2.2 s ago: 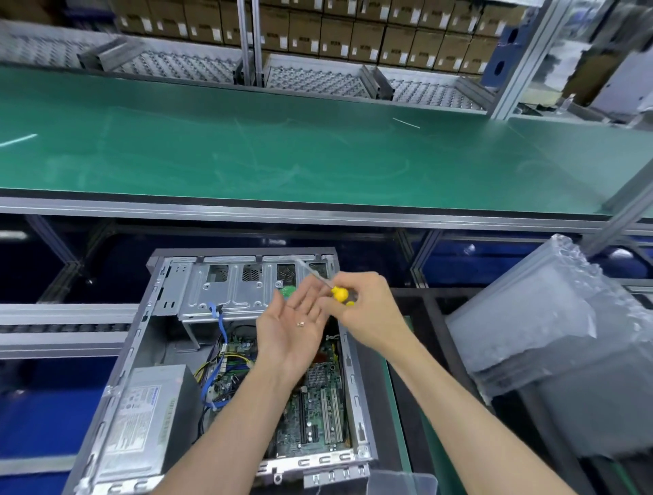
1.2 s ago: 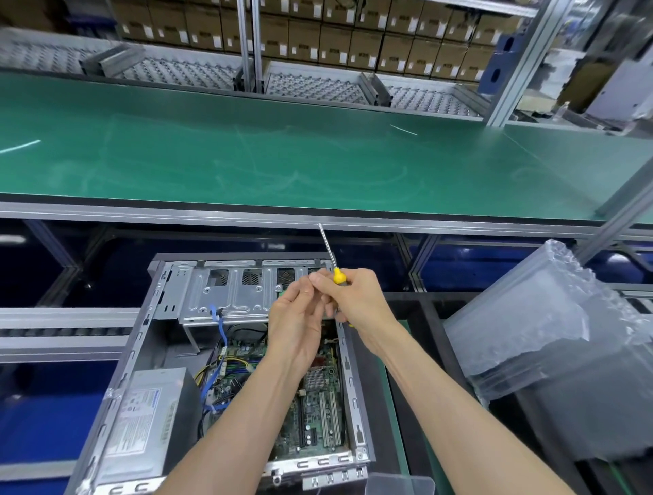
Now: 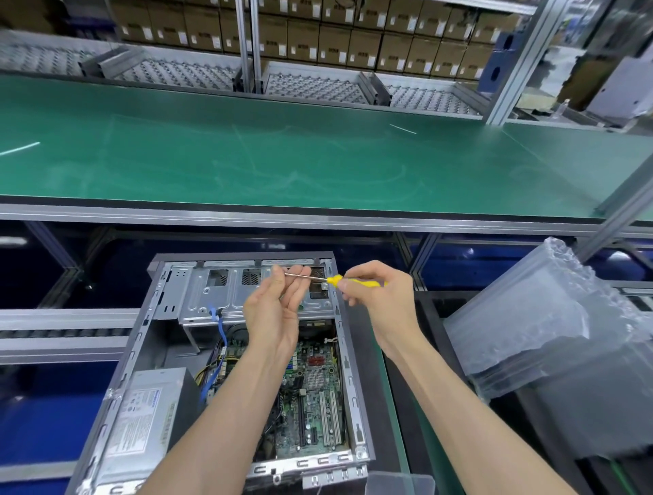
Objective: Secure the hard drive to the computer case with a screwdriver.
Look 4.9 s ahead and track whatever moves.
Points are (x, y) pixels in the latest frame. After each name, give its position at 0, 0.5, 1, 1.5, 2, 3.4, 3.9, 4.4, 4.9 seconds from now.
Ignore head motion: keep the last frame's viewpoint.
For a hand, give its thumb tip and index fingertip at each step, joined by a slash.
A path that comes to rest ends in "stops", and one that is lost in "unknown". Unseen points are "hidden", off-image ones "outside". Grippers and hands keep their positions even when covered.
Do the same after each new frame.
yellow-handled screwdriver: (334, 280) (357, 267) (346, 269) (331, 265) (328, 265) (323, 275) (327, 275) (328, 264) (335, 268)
small silver screw: (284, 274) (316, 283) (332, 292) hidden hidden hidden hidden hidden hidden
left hand: (281, 266)/(291, 267) (285, 314)/(295, 323) (312, 315)/(311, 315) (314, 318)/(305, 322) (315, 319)/(307, 320) (314, 318)/(304, 322) (314, 318)/(304, 322) (313, 319)/(301, 324) (313, 319)/(298, 326)
right hand: (339, 283)/(345, 278) (365, 254)/(370, 256) (344, 260)/(345, 257) (339, 270)/(327, 265) (324, 259)/(328, 256) (325, 261)/(321, 257) (319, 256)/(330, 252) (333, 268)/(323, 260) (335, 268)/(337, 262)

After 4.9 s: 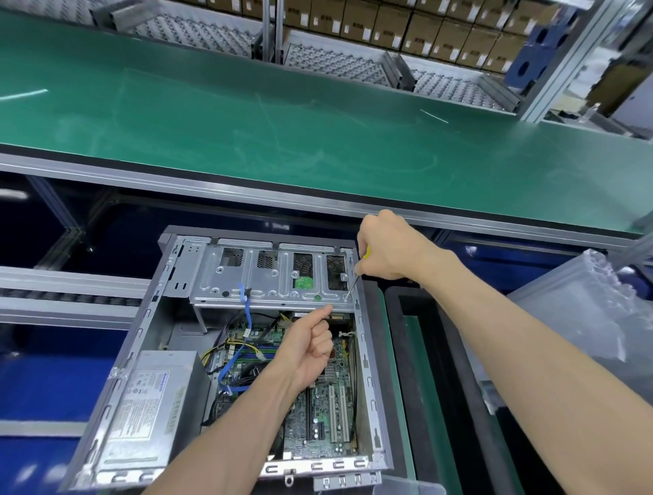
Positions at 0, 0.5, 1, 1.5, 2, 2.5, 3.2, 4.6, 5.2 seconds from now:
yellow-handled screwdriver: (363, 261) (360, 260) (356, 258) (350, 265) (354, 254) (359, 258) (348, 259) (343, 272) (330, 285)
left hand: (331, 311)/(316, 317) (333, 311)/(320, 314) (333, 312)/(321, 315) (334, 311)/(322, 315) (333, 311)/(320, 316) (333, 310)/(316, 318) (335, 311)/(320, 316) (314, 273)/(329, 273) (287, 255)/(290, 247)
right hand: (363, 261)/(366, 254) (364, 260)/(367, 258) (351, 254)/(356, 250) (339, 248)/(353, 241) (358, 260)/(347, 246) (350, 252)/(355, 248) (352, 261)/(339, 248) (319, 276)/(320, 294) (328, 285)/(318, 297)

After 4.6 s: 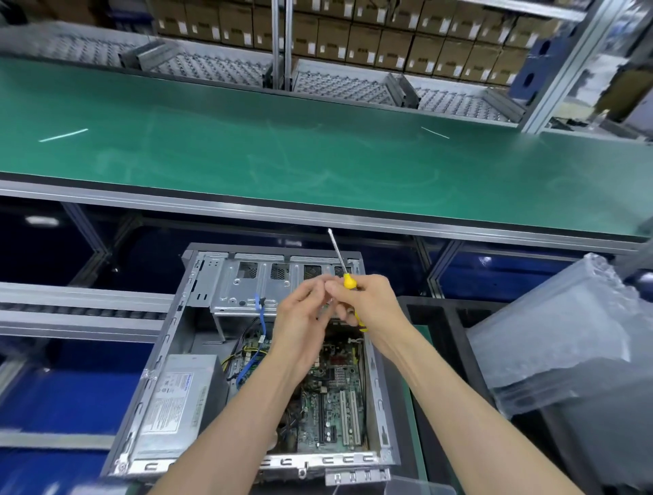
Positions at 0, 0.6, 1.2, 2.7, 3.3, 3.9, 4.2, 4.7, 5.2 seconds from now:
yellow-handled screwdriver: (348, 279) (336, 291) (337, 285) (326, 256) (309, 249) (303, 263) (301, 250) (306, 262) (302, 247)
small silver screw: hidden (304, 258) (296, 261) (304, 281) stops
left hand: (321, 281)/(335, 280) (297, 264)/(299, 257) (292, 260)/(295, 258) (315, 310)/(314, 307) stops
right hand: (326, 283)/(327, 299) (334, 291)/(325, 303) (332, 287)/(338, 284) (326, 245)/(330, 239) (306, 243)/(308, 241) (300, 244)/(302, 237) (303, 246)/(299, 241) (299, 239)/(314, 237) (303, 249)/(295, 239)

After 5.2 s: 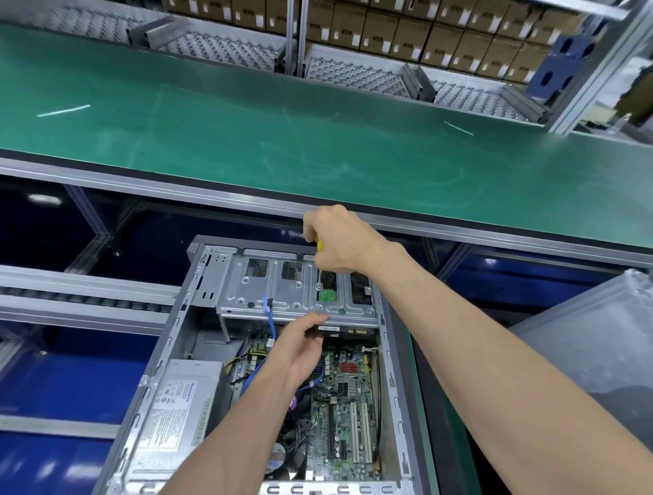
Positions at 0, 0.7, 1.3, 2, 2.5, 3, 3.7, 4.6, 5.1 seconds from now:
yellow-handled screwdriver: (320, 248) (321, 265) (325, 247) (331, 248) (325, 257) (325, 255) (324, 254) (321, 260) (327, 247)
right hand: (322, 251)/(313, 239) (315, 247)/(319, 237) (319, 242)/(323, 235) (336, 248)/(332, 250) (323, 242)/(330, 240) (313, 228)/(333, 234) (321, 242)/(325, 235) (315, 247)/(319, 231) (321, 240)/(329, 233)

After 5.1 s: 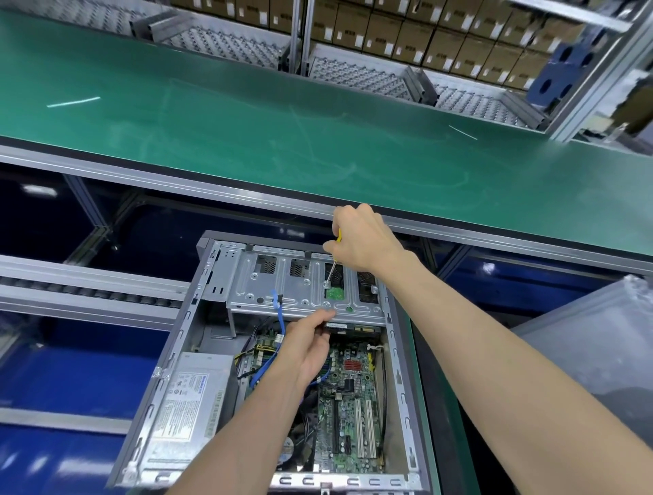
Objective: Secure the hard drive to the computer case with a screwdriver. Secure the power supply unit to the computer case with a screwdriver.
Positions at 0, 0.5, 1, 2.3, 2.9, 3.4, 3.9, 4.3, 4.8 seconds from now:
yellow-handled screwdriver: (338, 245) (371, 308) (489, 466) outside outside outside outside outside outside
left hand: (336, 313)/(327, 310) (334, 330)/(334, 332) outside outside outside outside outside outside outside
right hand: (332, 238)/(340, 232) (374, 313)/(381, 310) (485, 479)/(481, 474) outside outside outside outside outside outside

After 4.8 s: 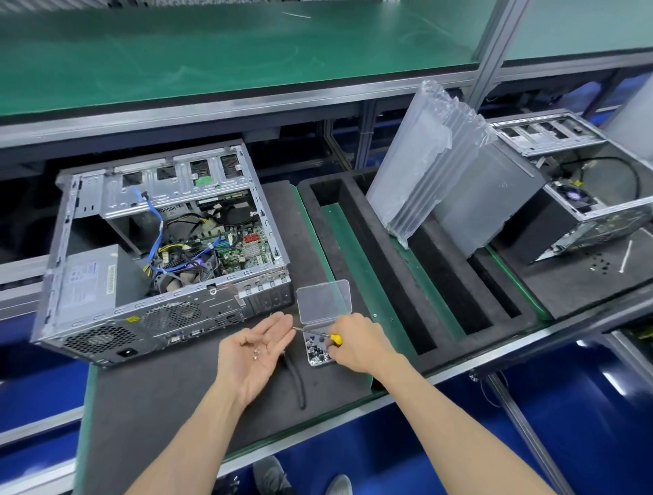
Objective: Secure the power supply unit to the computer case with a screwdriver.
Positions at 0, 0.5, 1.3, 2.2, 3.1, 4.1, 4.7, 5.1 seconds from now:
yellow-handled screwdriver: (333, 338) (298, 303) (139, 385) (110, 392) (106, 386) (107, 385) (107, 384) (104, 392)
small silver screw: (255, 354) (207, 349) (121, 340) (103, 334) (89, 337) hidden hidden hidden
left hand: (266, 338)/(286, 317) (271, 314)/(279, 304) (115, 341)/(125, 335) (113, 340)/(126, 330) (115, 340)/(119, 342) (114, 346)/(124, 339) (116, 338)/(118, 344) (117, 344)/(121, 344)
right hand: (330, 339)/(344, 347) (277, 315)/(278, 323) (131, 394)/(118, 405) (99, 398)/(97, 405) (91, 389)/(105, 390) (110, 368)/(98, 402) (88, 382)/(104, 387) (106, 371)/(102, 395)

